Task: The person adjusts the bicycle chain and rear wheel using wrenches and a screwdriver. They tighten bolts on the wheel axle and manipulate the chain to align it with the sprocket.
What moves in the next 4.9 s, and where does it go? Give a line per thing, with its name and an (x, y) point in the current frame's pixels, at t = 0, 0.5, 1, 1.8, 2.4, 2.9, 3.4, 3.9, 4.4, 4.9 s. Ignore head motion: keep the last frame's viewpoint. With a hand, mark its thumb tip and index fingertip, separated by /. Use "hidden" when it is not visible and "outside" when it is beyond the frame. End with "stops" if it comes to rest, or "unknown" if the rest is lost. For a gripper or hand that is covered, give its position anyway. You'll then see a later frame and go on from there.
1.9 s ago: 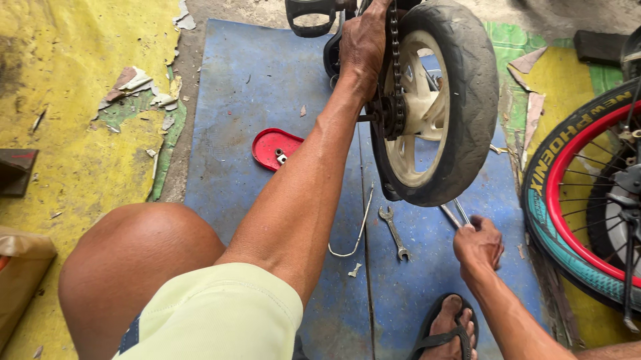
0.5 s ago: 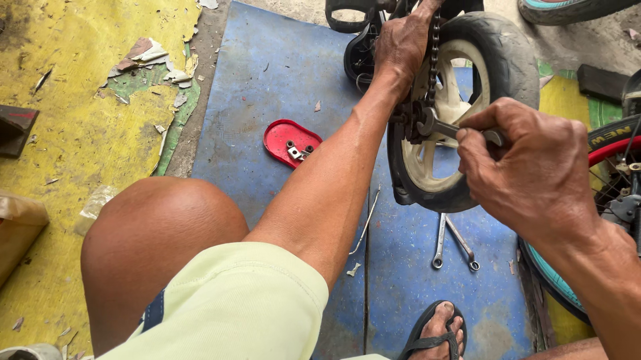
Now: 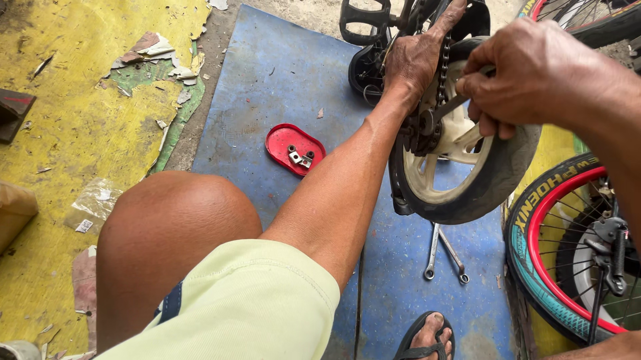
open-end steel wrench: (453, 104) (444, 104) (443, 123) hidden hidden hidden hidden hidden hidden hidden
small black bicycle with cream wheel: (436, 95) (438, 94) (440, 103) (411, 88) (397, 51) (404, 38) (411, 37) (414, 40) (410, 35) (408, 35)
left hand: (454, 15)/(445, 59) (466, 25)/(463, 16) (466, 24)/(454, 57) (388, 39)/(386, 81) (385, 22)/(385, 60) (395, 9)/(391, 50) (403, 6)/(410, 41) (409, 10)/(414, 42) (403, 13)/(399, 57) (402, 9)/(399, 52)
right hand: (459, 84)/(468, 94) (441, 81)/(461, 98) (452, 92)/(460, 115) (418, 125)/(436, 119) (404, 104)/(408, 110) (411, 96)/(411, 99) (420, 87)/(422, 98) (412, 124)/(424, 114) (404, 93)/(413, 93) (402, 88)/(409, 88)

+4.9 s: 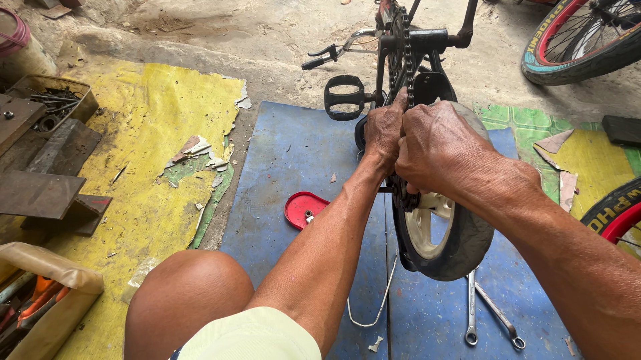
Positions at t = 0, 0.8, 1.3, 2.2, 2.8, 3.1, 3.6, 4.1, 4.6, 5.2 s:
open-end steel wrench: hidden hidden (407, 141) (395, 150) (391, 138) (387, 146) (386, 146) (381, 144) (416, 227) (379, 274)
small black bicycle with cream wheel: (416, 110) (413, 122) (416, 122) (411, 117) (408, 113) (407, 112) (406, 112) (402, 107) (402, 113) (397, 114)
left hand: (405, 90)/(410, 125) (403, 83)/(411, 118) (403, 79)/(412, 111) (398, 75)/(404, 112) (400, 73)/(411, 104) (400, 72)/(412, 102) (399, 73)/(411, 106) (395, 75)/(406, 107) (391, 75)/(400, 104) (381, 76)/(396, 98)
right hand: (410, 168)/(418, 167) (399, 132)/(407, 148) (411, 112)/(416, 126) (407, 124)/(410, 141) (401, 109)/(407, 124) (396, 118)/(405, 138) (394, 119)/(403, 135) (383, 115)/(392, 135) (447, 241)/(441, 231) (398, 285)/(388, 280)

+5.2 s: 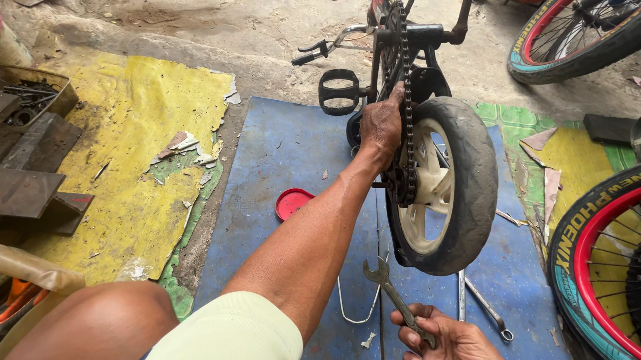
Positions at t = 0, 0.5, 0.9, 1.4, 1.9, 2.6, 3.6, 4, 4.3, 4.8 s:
open-end steel wrench: (398, 300) (380, 254) (385, 220) (389, 207) (391, 204) (380, 208) (392, 200) (387, 199) (375, 218) (439, 271)
small black bicycle with cream wheel: (416, 125) (418, 131) (421, 130) (422, 128) (421, 128) (419, 127) (420, 127) (419, 128) (417, 127) (403, 127)
left hand: (400, 83)/(414, 107) (405, 74)/(415, 105) (407, 73)/(417, 105) (409, 70)/(419, 105) (410, 64)/(421, 102) (409, 61)/(419, 105) (411, 64)/(420, 106) (409, 66)/(421, 102) (403, 68)/(415, 103) (344, 80)/(360, 105)
right hand: (420, 314)/(407, 306) (389, 265)/(383, 253) (386, 230)/(386, 220) (396, 220)/(391, 213) (391, 217)/(384, 206) (384, 219)/(377, 206) (394, 215)/(392, 202) (386, 210)/(383, 194) (375, 236)/(371, 222) (427, 273)/(422, 280)

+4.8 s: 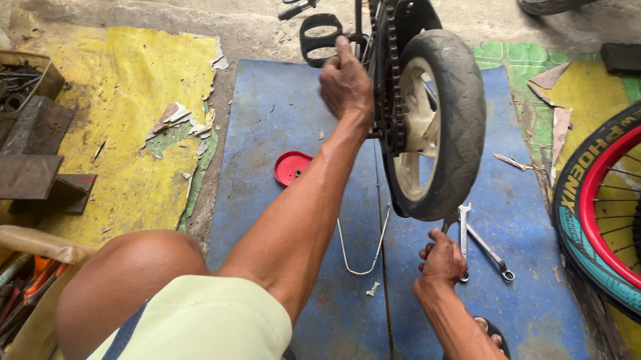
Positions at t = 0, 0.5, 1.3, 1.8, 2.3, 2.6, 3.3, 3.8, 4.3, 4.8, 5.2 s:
open-end steel wrench: (445, 228) (473, 175) (474, 100) (475, 145) (476, 175) (477, 188) (421, 215) stops
small black bicycle with cream wheel: (406, 85) (406, 85) (399, 81) (398, 81) (402, 81) (403, 81) (355, 80) (358, 74) (365, 79) stops
left hand: (337, 37)/(356, 63) (312, 45)/(322, 74) (354, 46)/(382, 67) (347, 45)/(374, 75) (353, 46)/(378, 65) (354, 41)/(383, 54) (306, 59)/(327, 69) (310, 36)/(337, 67) (323, 45)/(346, 65) (326, 52)/(352, 72) (324, 48)/(348, 68)
right hand: (434, 231)/(430, 237) (468, 179)/(457, 185) (462, 127)/(439, 117) (474, 118)/(439, 115) (443, 163)/(457, 176) (471, 181)/(472, 197) (395, 125)/(381, 130) (369, 87)/(364, 107) (380, 88)/(374, 105) stops

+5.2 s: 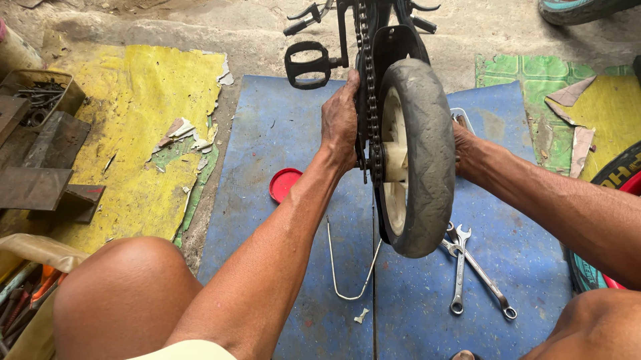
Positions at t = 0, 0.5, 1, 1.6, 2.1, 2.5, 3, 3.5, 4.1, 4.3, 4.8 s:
open-end steel wrench: (449, 246) (449, 246) (449, 246) (444, 240) (437, 193) (415, 45) (269, 132) (264, 154) (254, 155) (264, 147) (279, 148)
small black bicycle with cream wheel: (393, 107) (394, 104) (394, 103) (388, 101) (391, 97) (404, 89) (404, 86) (412, 88) (419, 85) stops
left hand: (352, 71)/(375, 91) (354, 68)/(374, 89) (339, 52)/(372, 85) (338, 47)/(356, 70) (332, 85)/(341, 98) (358, 130)/(364, 145) (389, 133)/(389, 140) (397, 136)/(398, 142) (400, 135)/(397, 144) (403, 135)/(395, 144) (394, 132)/(393, 149)
right hand: (409, 112)/(399, 128) (412, 111)/(402, 126) (458, 145)/(455, 147) (439, 257)/(453, 242) (452, 211)/(460, 224) (494, 21)/(504, 31) (395, 72)/(414, 72) (420, 94)/(445, 110) (401, 155)/(434, 173) (407, 156)/(435, 171) (411, 154)/(424, 172)

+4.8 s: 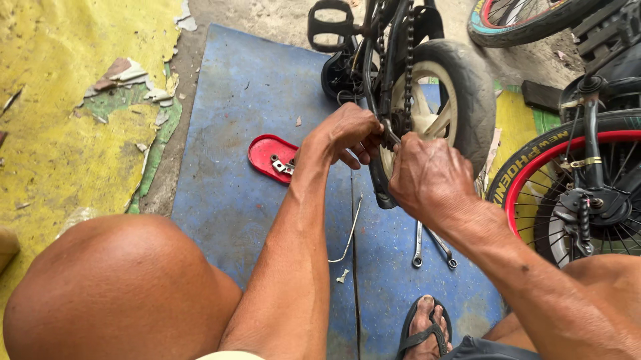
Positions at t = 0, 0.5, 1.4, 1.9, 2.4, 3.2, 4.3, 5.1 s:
open-end steel wrench: (396, 140) (388, 152) (384, 149) (379, 154) (393, 153) (416, 151) (430, 133) (429, 135)
small black bicycle with cream wheel: (406, 85) (406, 78) (403, 79) (398, 76) (384, 75) (357, 60) (360, 61) (363, 65)
left hand: (378, 127)/(376, 143) (372, 122)/(374, 132) (365, 118)/(369, 130) (360, 115)/(363, 131) (335, 18)/(361, 53) outside (374, 59)/(373, 9) (379, 60)/(375, 10)
right hand: (406, 149)/(411, 166) (384, 168)/(393, 173) (381, 165)/(381, 160) (376, 170)/(378, 161) (520, 168)/(497, 182) (409, 154)/(403, 162) (416, 134)/(413, 137) (413, 128)/(416, 146)

